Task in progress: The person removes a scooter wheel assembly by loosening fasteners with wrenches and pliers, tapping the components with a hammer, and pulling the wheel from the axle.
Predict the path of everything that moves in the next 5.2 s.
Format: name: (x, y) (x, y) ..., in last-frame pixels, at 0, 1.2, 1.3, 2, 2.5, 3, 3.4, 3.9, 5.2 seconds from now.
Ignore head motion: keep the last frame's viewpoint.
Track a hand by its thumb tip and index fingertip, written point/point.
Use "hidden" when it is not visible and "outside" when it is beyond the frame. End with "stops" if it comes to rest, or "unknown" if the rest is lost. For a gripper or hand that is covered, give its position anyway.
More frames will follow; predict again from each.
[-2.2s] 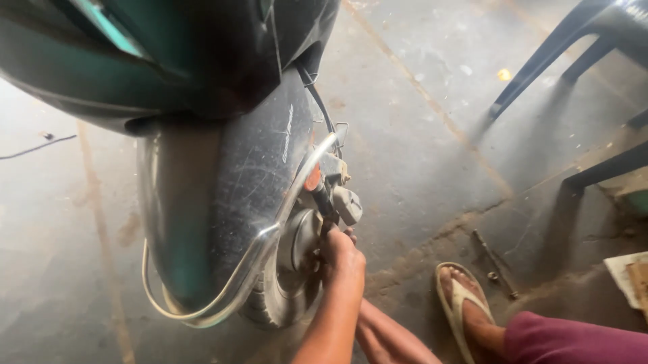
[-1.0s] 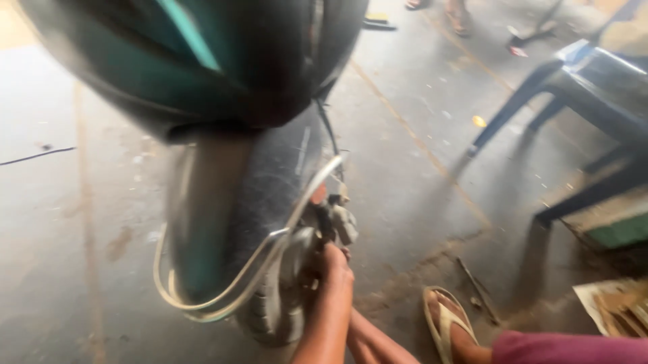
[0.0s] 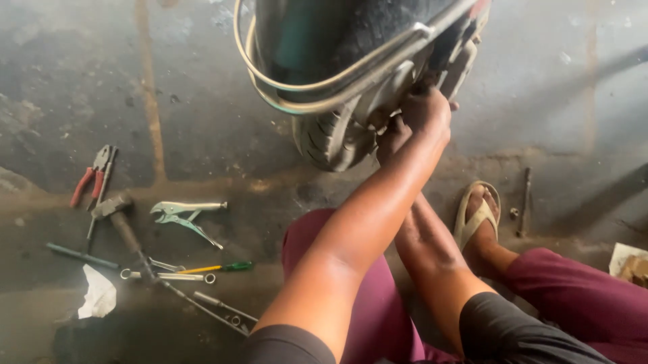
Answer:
round metal brake plate: (397, 89) (389, 102) (386, 102) (392, 88) (397, 92) (401, 93) (401, 96) (401, 99) (397, 101)
scooter wheel with tyre: (344, 126) (348, 136) (347, 136) (356, 130) (359, 131) (363, 134) (360, 136) stops
left hand: (435, 68)/(439, 79) (347, 126)/(332, 105) (348, 126)/(334, 104) (355, 121)/(337, 92) (354, 123)/(341, 101) (359, 123)/(345, 104) (358, 127)/(343, 103) stops
right hand: (386, 121)/(387, 107) (383, 101)/(382, 95) (383, 99)/(381, 97) (390, 104)/(381, 100) (378, 129)/(371, 125) (385, 133)/(381, 133) (376, 126)/(369, 126) (376, 126)/(373, 132) (367, 129)/(367, 137)

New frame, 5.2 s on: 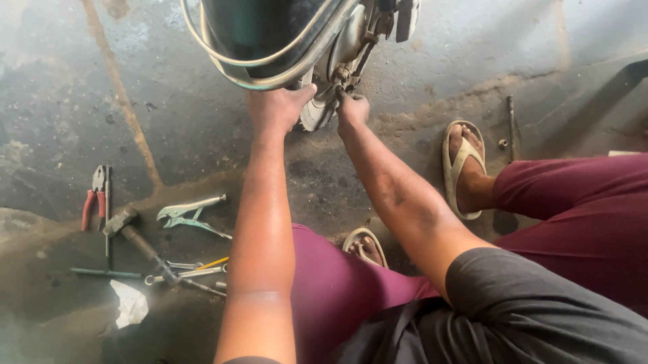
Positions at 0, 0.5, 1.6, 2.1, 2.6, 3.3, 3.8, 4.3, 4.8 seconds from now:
round metal brake plate: (349, 49) (349, 42) (365, 39) (358, 48) (356, 32) (352, 38) (357, 36) (357, 31) (350, 23)
scooter wheel with tyre: (320, 96) (320, 91) (329, 82) (329, 90) (323, 84) (322, 90) (322, 96) (324, 90) (324, 77)
dark green scooter: (278, 30) (278, 30) (278, 30) (278, 30) (278, 30) (278, 30) (278, 30) (278, 30) (266, 6)
left hand: (314, 88)/(292, 65) (315, 86)/(293, 64) (323, 71)/(304, 49) (322, 77)/(298, 52) (319, 75)/(298, 52) (318, 81)/(298, 62) (318, 84)/(295, 66) (321, 75)/(299, 61) (321, 55)/(305, 39)
right hand: (341, 90)/(344, 98) (338, 96)/(365, 75) (347, 93)/(345, 98) (342, 96)/(341, 105) (350, 91)/(346, 94) (341, 89)/(341, 95) (337, 100)/(362, 67) (343, 90)/(352, 65) (346, 83)/(353, 66)

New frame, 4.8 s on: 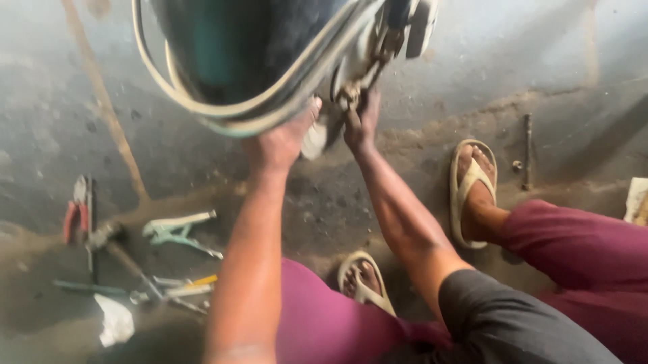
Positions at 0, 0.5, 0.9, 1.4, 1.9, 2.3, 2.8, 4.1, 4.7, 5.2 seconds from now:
round metal brake plate: (356, 67) (356, 58) (362, 85) (360, 82) (364, 85) (359, 77) (362, 64) (363, 76) (350, 69) (357, 69)
scooter wheel with tyre: (322, 126) (320, 108) (321, 121) (321, 119) (319, 130) (313, 127) (317, 128) (321, 130) (319, 129) (325, 128)
dark green scooter: (258, 51) (254, 34) (271, 33) (266, 40) (259, 43) (248, 56) (261, 61) (277, 26) outside (286, 7)
left hand: (320, 102)/(303, 84) (316, 85)/(304, 68) (314, 84)/(303, 71) (319, 82)/(308, 70) (315, 87)/(304, 72) (318, 85)/(308, 69) (317, 84)/(305, 65) (309, 82)/(298, 63) (319, 80)/(310, 54) (323, 85)/(317, 56)
right hand: (351, 106)/(360, 87) (346, 99)/(354, 81) (353, 95)/(359, 79) (355, 90)/(361, 78) (355, 93)/(361, 83) (353, 96)/(358, 85) (351, 96)/(359, 75) (350, 100)/(360, 90) stops

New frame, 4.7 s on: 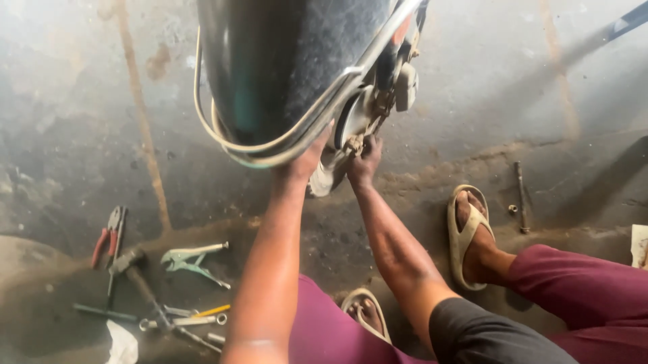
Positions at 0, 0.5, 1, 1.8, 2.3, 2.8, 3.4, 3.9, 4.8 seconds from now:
round metal brake plate: (357, 119) (365, 119) (372, 108) (373, 119) (372, 115) (365, 119) (373, 98) (367, 128) (364, 136)
scooter wheel with tyre: (328, 164) (331, 162) (330, 158) (332, 170) (331, 169) (328, 172) (329, 144) (322, 165) (335, 172)
dark green scooter: (294, 66) (302, 76) (297, 74) (301, 77) (299, 76) (291, 76) (297, 27) (287, 79) (287, 79)
left hand: (328, 126)/(321, 107) (331, 129)/(326, 108) (325, 117)/(314, 96) (330, 124)/(318, 102) (326, 123)/(313, 101) (327, 127)/(313, 103) (329, 114)/(317, 92) (324, 141)/(311, 121) (329, 142)/(324, 126)
right hand: (355, 141)/(358, 140) (354, 144)/(359, 139) (359, 139)/(366, 130) (359, 144)/(365, 138) (360, 144)/(365, 141) (360, 146)/(364, 143) (358, 129)/(371, 117) (362, 132)/(354, 134) (384, 136)/(378, 122)

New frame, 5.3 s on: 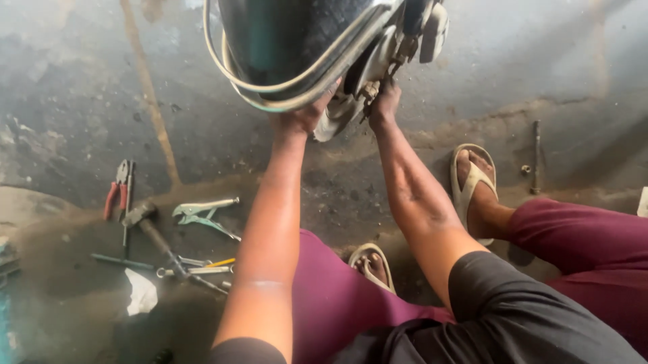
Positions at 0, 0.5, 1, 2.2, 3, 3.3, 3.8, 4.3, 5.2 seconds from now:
round metal brake plate: (379, 63) (377, 88) (418, 75) (469, 25) (489, 33) stops
scooter wheel with tyre: (339, 106) (330, 86) (340, 73) (368, 76) (363, 75) stops
left hand: (338, 80)/(330, 61) (310, 89)/(308, 68) (312, 86)/(308, 62) (335, 109)/(303, 93) (253, 170)/(244, 163) (389, 191)/(386, 185) (442, 49)/(430, 42) (443, 45)/(442, 41) (441, 45)/(443, 42)
right hand: (388, 77)/(376, 81) (398, 86)/(395, 92) (440, 59)/(452, 57) outside (509, 78)/(512, 64) (532, 125)/(529, 106) (457, 51)/(469, 25) (456, 49)/(472, 32) (456, 48)/(465, 46)

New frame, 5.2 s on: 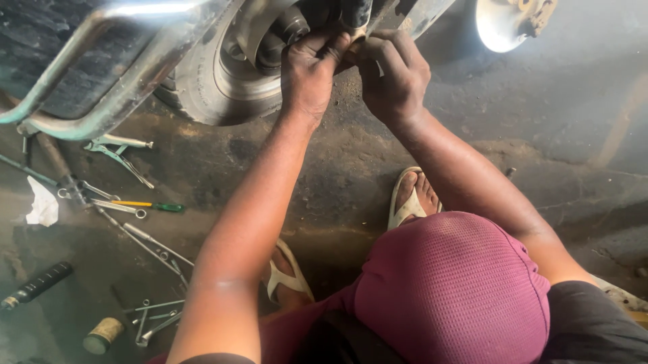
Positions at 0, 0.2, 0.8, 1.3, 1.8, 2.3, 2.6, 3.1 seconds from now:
small brass bushing: (356, 38) (360, 57) hidden hidden (378, 75) (397, 109) (411, 122) hidden
left hand: (346, 34)/(355, 29) (342, 34)/(352, 30) (348, 34)/(358, 30) (347, 36)/(357, 22) (368, 69)/(380, 56) (394, 115)/(391, 100) (403, 127)/(402, 116) (440, 190)/(437, 180)
right hand: (358, 46)/(363, 48) (366, 57)/(377, 57) (373, 78)/(358, 44) (385, 82)/(361, 43) (416, 95)/(418, 82) (407, 107)/(412, 99) (420, 129)/(419, 113) (556, 225)/(558, 219)

